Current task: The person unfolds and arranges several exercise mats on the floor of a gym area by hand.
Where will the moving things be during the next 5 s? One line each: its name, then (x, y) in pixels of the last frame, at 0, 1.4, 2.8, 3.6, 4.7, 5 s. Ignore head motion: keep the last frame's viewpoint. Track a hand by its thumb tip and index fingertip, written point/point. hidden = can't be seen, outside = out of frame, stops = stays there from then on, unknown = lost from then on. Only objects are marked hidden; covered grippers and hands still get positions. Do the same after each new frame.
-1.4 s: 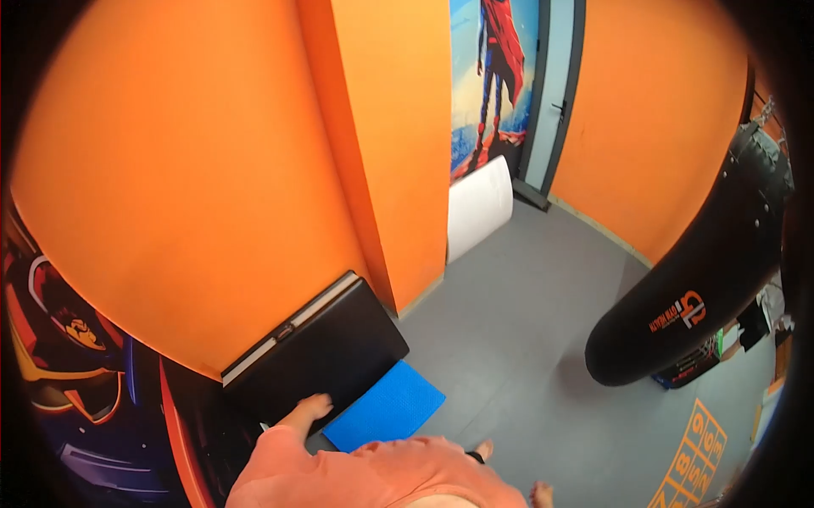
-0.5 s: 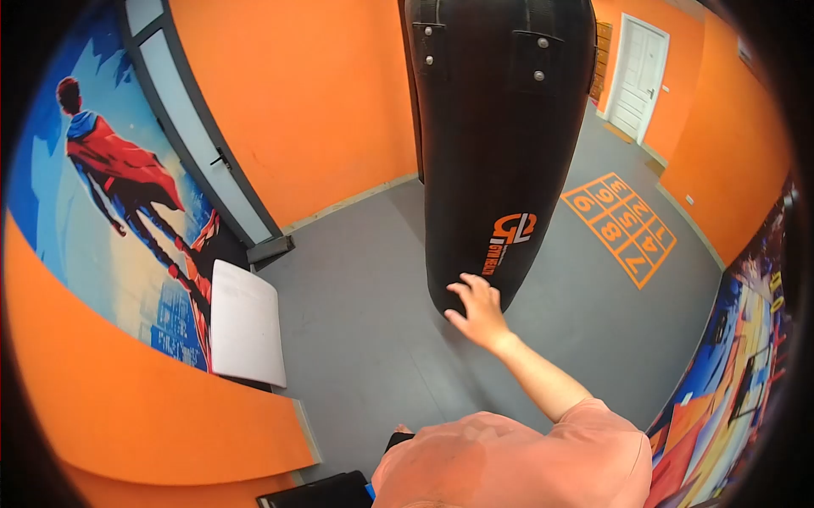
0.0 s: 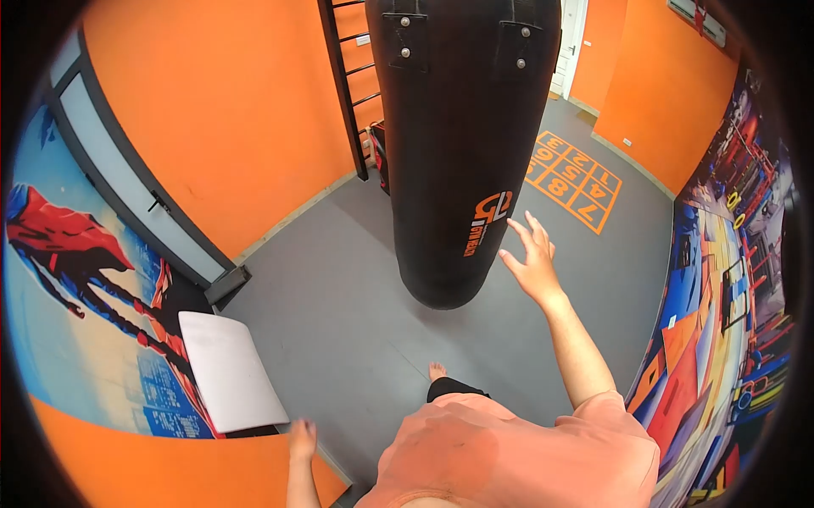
left hand: (319, 429)/(313, 427) (429, 193)/(412, 195) (449, 239)/(435, 246) (405, 411)/(408, 406) (398, 404)/(399, 396) (398, 407)/(399, 398)
right hand: (504, 255)/(511, 222) (443, 272)/(471, 269) (340, 482)/(345, 475) (356, 507)/(361, 506) (335, 478)/(338, 479) (331, 475)/(335, 476)

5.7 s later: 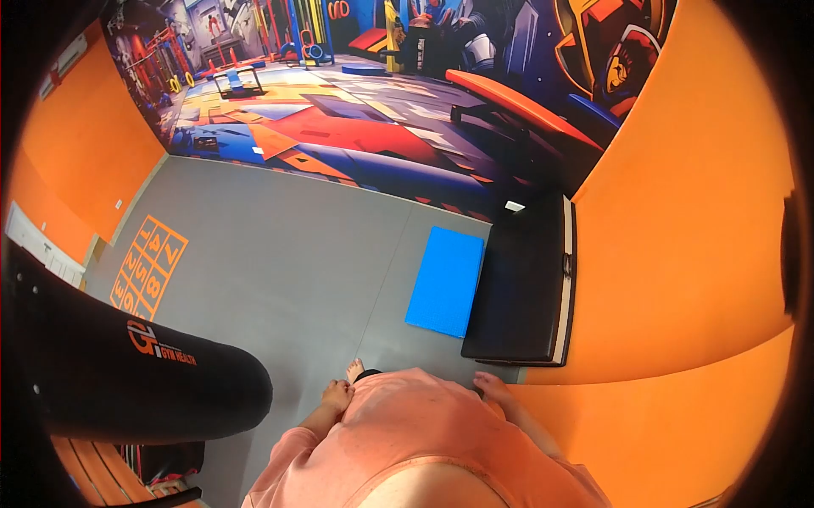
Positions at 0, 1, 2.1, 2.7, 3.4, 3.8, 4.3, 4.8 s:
blue folding exercise mat: (445, 281) (445, 281) (445, 281) (445, 281) (445, 281) (445, 281) (448, 278) (459, 266)
left hand: (354, 387)/(348, 385) (340, 389)/(333, 390) (270, 420)/(270, 422) (301, 371)/(296, 369) (407, 393)/(404, 385) (433, 339)/(435, 331) (428, 309)/(410, 300) (447, 282)/(439, 278)
right hand: (472, 381)/(475, 376) (492, 423)/(496, 419) (412, 428)/(419, 422) (454, 453)/(457, 450) (498, 393)/(498, 388) (476, 367)/(482, 367) (464, 334)/(467, 333) (467, 334)/(469, 333)

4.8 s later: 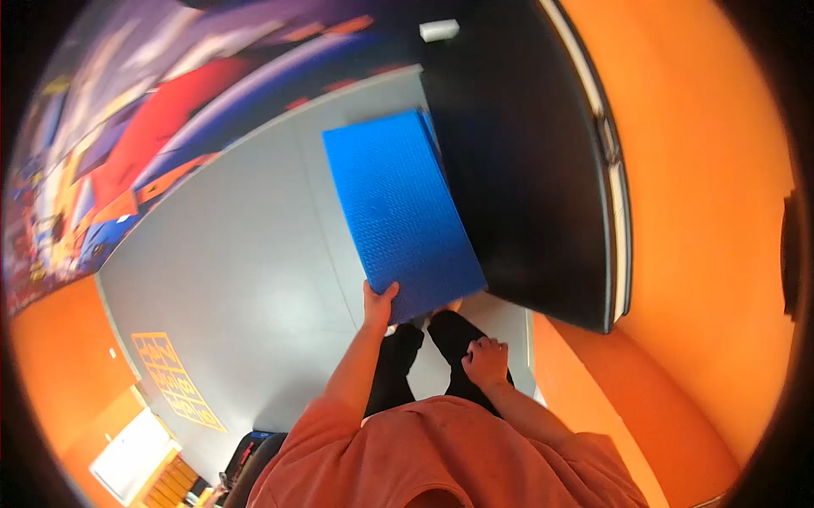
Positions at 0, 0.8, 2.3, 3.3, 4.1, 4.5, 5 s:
blue folding exercise mat: (401, 213) (221, 439) outside outside (179, 469) (147, 430) (116, 393)
left hand: (393, 285)/(380, 279) outside outside outside outside/(190, 502) (154, 479)/(158, 468) (121, 436)/(120, 427)
right hand: (468, 360)/(472, 355) outside/(253, 505) outside outside outside/(155, 507) (117, 472)/(108, 466) (68, 406)/(63, 394)

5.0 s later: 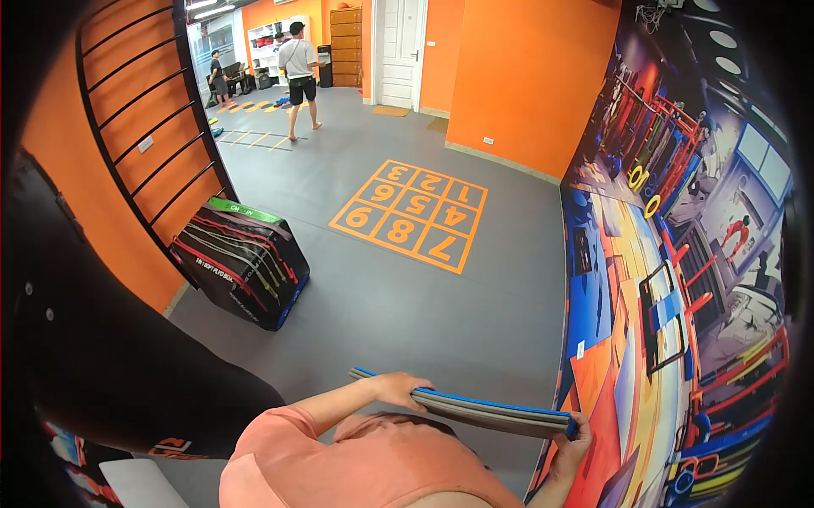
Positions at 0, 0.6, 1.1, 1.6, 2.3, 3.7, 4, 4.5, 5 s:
blue folding exercise mat: (468, 408) (514, 284) (543, 233) (556, 200) (554, 181) (562, 162) (556, 160) (554, 153) (553, 144)
left hand: (422, 413)/(432, 393) (481, 304)/(474, 300) (527, 240)/(522, 237) (548, 204)/(539, 203) (551, 181)/(544, 181) (561, 162)/(558, 163) (549, 161)/(545, 162) (535, 148)/(535, 152) (540, 138)/(539, 139)
right hand: (550, 430)/(569, 417) (594, 267)/(587, 267) (616, 244)/(611, 248) (611, 207)/(608, 206) (590, 187)/(590, 185) (589, 166)/(589, 164) (586, 163)/(586, 162) (577, 155)/(578, 155) (576, 149)/(578, 148)

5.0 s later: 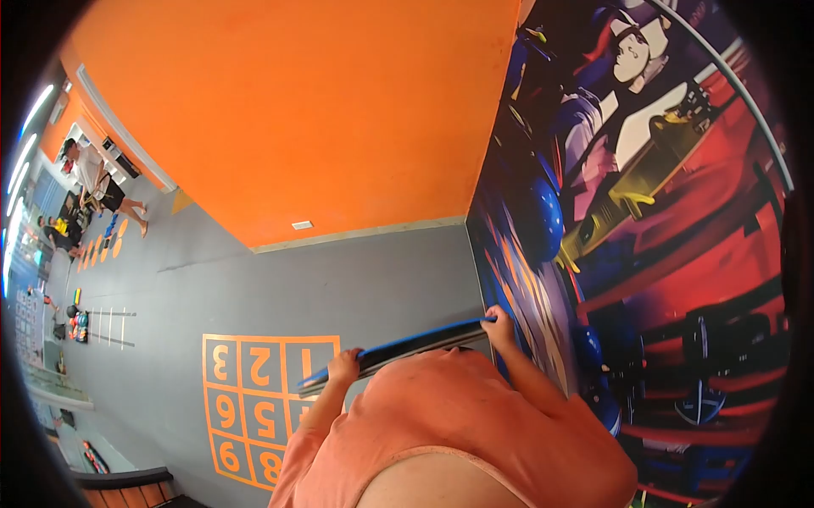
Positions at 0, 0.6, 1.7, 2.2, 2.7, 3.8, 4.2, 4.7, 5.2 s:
blue folding exercise mat: (404, 349) (404, 135) (357, 299) (326, 448) (389, 490) (411, 403) stops
left hand: (359, 357)/(361, 351) (274, 88)/(287, 74) (222, 331)/(231, 315) (271, 489)/(281, 488) outside outside outside outside outside
right hand: (483, 321)/(489, 316) (530, 45)/(545, 46) (663, 218)/(677, 207) (590, 441)/(605, 435) (548, 492)/(553, 485) outside outside outside outside

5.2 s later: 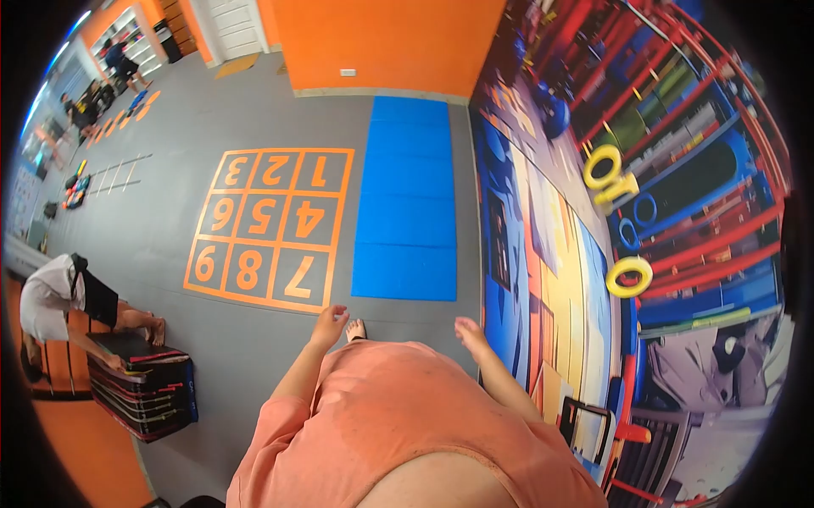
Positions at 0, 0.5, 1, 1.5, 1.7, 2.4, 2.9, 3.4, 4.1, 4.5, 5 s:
left hand: (346, 314)/(343, 309) (287, 320)/(287, 317) (330, 419)/(327, 416) (382, 500)/(376, 497) outside outside outside outside outside outside outside
right hand: (455, 325)/(456, 319) (450, 329)/(451, 328) (404, 293)/(402, 286) (384, 394)/(378, 386) (401, 412)/(401, 409) (338, 499)/(339, 490) outside outside outside outside unknown

